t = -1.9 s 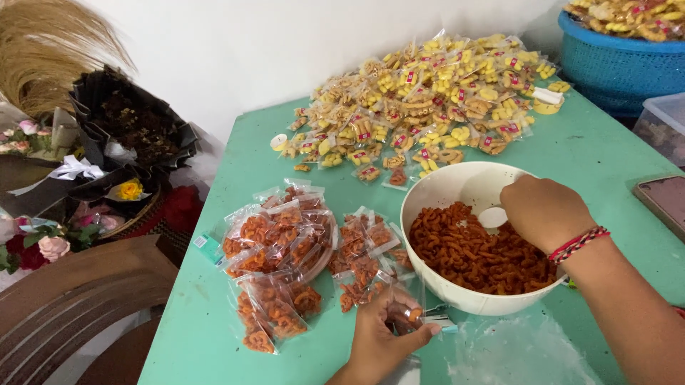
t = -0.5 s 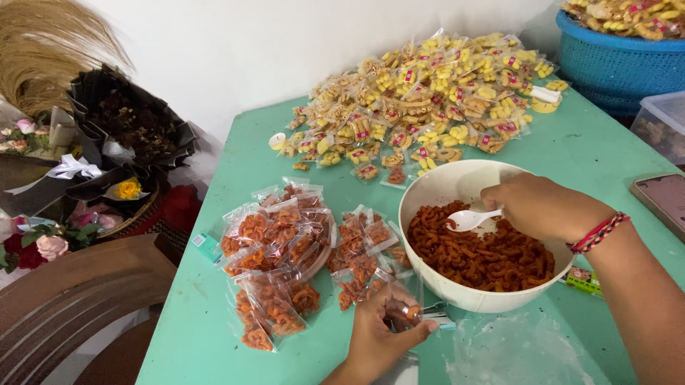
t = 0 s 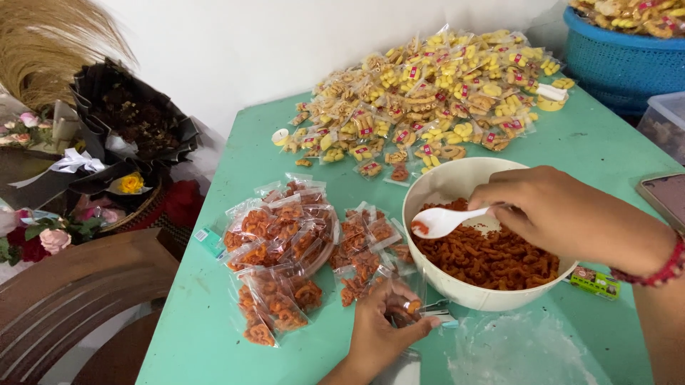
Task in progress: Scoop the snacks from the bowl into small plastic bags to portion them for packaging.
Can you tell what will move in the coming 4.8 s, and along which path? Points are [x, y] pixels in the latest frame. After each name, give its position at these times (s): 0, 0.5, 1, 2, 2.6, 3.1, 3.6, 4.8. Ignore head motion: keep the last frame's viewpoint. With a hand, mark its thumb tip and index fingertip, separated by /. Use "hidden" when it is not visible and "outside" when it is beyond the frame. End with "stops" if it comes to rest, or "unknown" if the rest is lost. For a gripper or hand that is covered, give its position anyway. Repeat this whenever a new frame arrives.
white plastic spoon: [447, 220] [426, 248] [489, 218] [482, 213] [482, 223] [481, 222] [434, 235] [459, 255]
right hand: [492, 211]/[467, 212] [478, 243]/[450, 238] [558, 214]/[500, 208] [521, 195]/[499, 210] [513, 203]/[505, 221] [512, 202]/[506, 224] [487, 227]/[460, 224] [485, 233]/[468, 249]

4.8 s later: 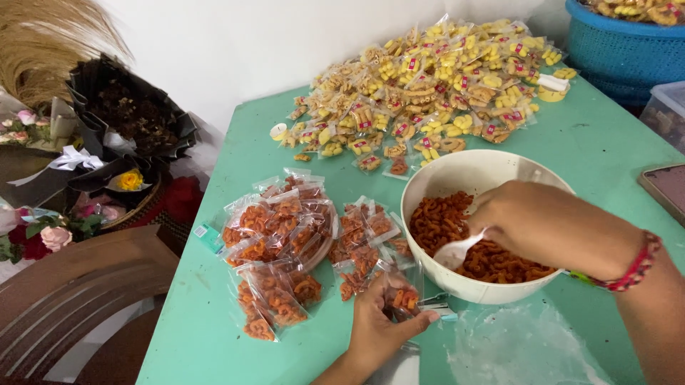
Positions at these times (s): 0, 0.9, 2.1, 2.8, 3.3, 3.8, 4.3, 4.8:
white plastic spoon: [458, 250] [488, 207] [490, 204] [480, 213] [470, 216] [473, 212] [455, 204] [413, 238]
right hand: [484, 228]/[467, 244] [543, 196]/[505, 198] [547, 198]/[535, 208] [526, 195]/[523, 201] [497, 195]/[488, 211] [503, 192]/[493, 209] [496, 198]/[477, 198] [467, 235]/[436, 231]

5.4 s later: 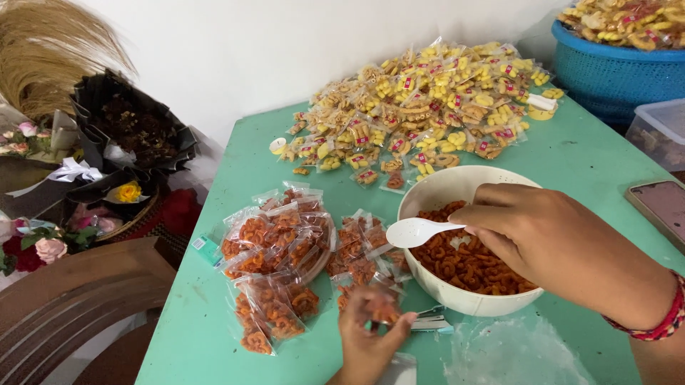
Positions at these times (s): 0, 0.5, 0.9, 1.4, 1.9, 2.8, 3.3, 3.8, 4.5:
white plastic spoon: [422, 230] [440, 219] [477, 211] [485, 218] [475, 228] [470, 225] [445, 231] [436, 252] [436, 246]
small clear plastic bag with orange snacks: [381, 307] [386, 293] [393, 294] [396, 298] [396, 301] [400, 303] [404, 307] stops
left hand: [413, 312]/[390, 305] [412, 299]/[396, 292] [401, 289]/[406, 292] [413, 298]/[414, 292] [414, 301]/[414, 298] [418, 307]/[418, 300] [424, 315]/[422, 309] [425, 318]/[422, 312] [426, 318]/[422, 318]
right hand: [473, 231]/[446, 226] [487, 219]/[460, 210] [528, 197]/[491, 205] [525, 207]/[513, 217] [513, 211]/[497, 228] [504, 212]/[493, 224] [492, 228]/[464, 222] [482, 246]/[456, 243] [484, 242]/[458, 239]

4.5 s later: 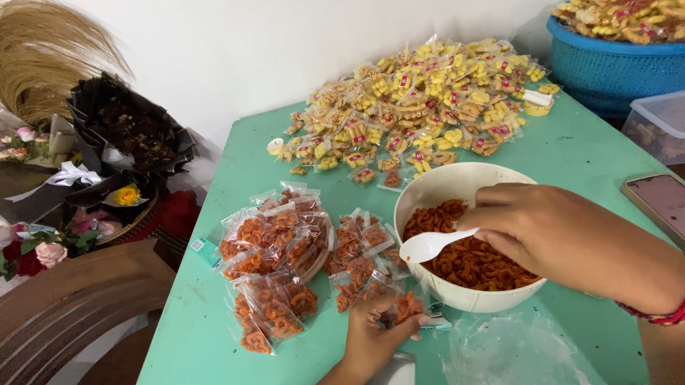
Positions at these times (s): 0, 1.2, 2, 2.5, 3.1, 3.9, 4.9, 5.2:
white plastic spoon: [435, 244] [484, 204] [474, 215] [476, 207] [459, 209] [425, 249] [514, 185] [541, 185]
small clear plastic bag with orange snacks: [407, 305] [402, 295] [400, 295] [398, 296] [399, 295] [399, 293] [414, 288] [421, 289]
left hand: [426, 316]/[422, 316] [406, 295]/[417, 291] [414, 297]/[417, 295] [413, 296]/[416, 294] [414, 299]/[415, 288] [418, 302]/[416, 296] [432, 295]/[433, 288] [435, 293]/[438, 284]
right hand: [482, 239]/[456, 236] [521, 203]/[499, 200] [516, 201]/[485, 213] [530, 199]/[495, 207] [499, 199]/[474, 205] [472, 241]/[446, 247] [501, 219]/[505, 218] [521, 207]/[514, 206]

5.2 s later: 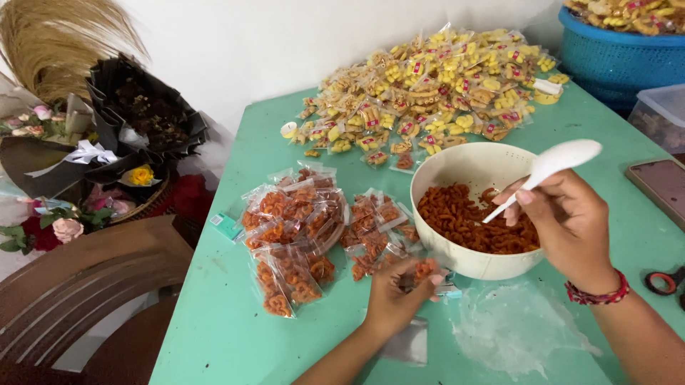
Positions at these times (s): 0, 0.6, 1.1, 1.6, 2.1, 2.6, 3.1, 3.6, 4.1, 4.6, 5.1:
white plastic spoon: [544, 171] [475, 240] [482, 243] [468, 257] [475, 243] [501, 235] [493, 187] [480, 198] [483, 200] [456, 223] [447, 241]
small clear plastic bag with orange snacks: [424, 272] [435, 286] [437, 287] [435, 292] [433, 288] [434, 287] [427, 283] stops
left hand: [438, 276]/[440, 268] [451, 296]/[451, 293] [451, 296]/[451, 292] [451, 298]/[450, 301] [450, 296]/[450, 293] [450, 293]/[452, 289] [442, 286]/[446, 275] [434, 283]/[439, 274] [436, 289]/[437, 272] [438, 292]/[440, 283] [441, 295]/[441, 283]
right hand: [523, 192]/[517, 192] [459, 260]/[450, 256] [463, 257]/[454, 255] [452, 271]/[440, 267] [459, 260]/[452, 259] [480, 250]/[466, 250] [537, 176]/[504, 185] [519, 186]/[498, 200] [516, 188]/[499, 200] [500, 215]/[473, 216] [490, 227]/[464, 235]

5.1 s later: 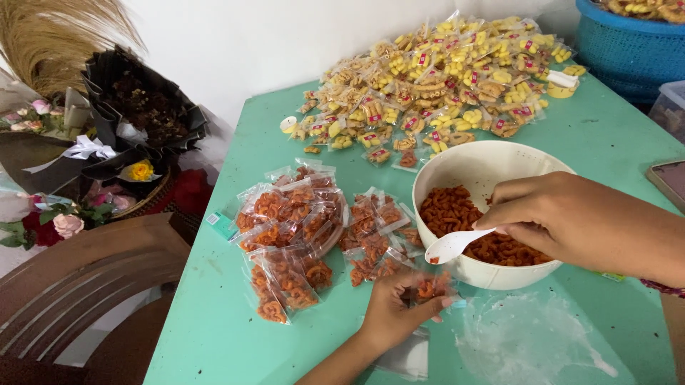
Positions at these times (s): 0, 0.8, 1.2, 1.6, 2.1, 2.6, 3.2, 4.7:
white plastic spoon: [457, 243] [465, 195] [490, 192] [491, 200] [488, 195] [486, 197] [489, 198] [460, 207]
small clear plastic bag with orange snacks: [430, 287] [428, 289] [426, 292] [418, 289] [421, 288] [413, 274] [394, 258] [412, 275]
left hand: [450, 299]/[449, 286] [446, 298]/[443, 287] [443, 300]/[442, 282] [437, 298]/[430, 280] [436, 295]/[438, 295] [423, 277]/[422, 271] [402, 261]/[409, 248] [436, 284]/[429, 273]
right hand: [504, 229]/[475, 236] [519, 192]/[489, 186] [531, 180]/[512, 187] [544, 187]/[500, 191] [521, 185]/[505, 194] [520, 184]/[501, 193] [526, 181]/[516, 203] [501, 200]/[482, 197]

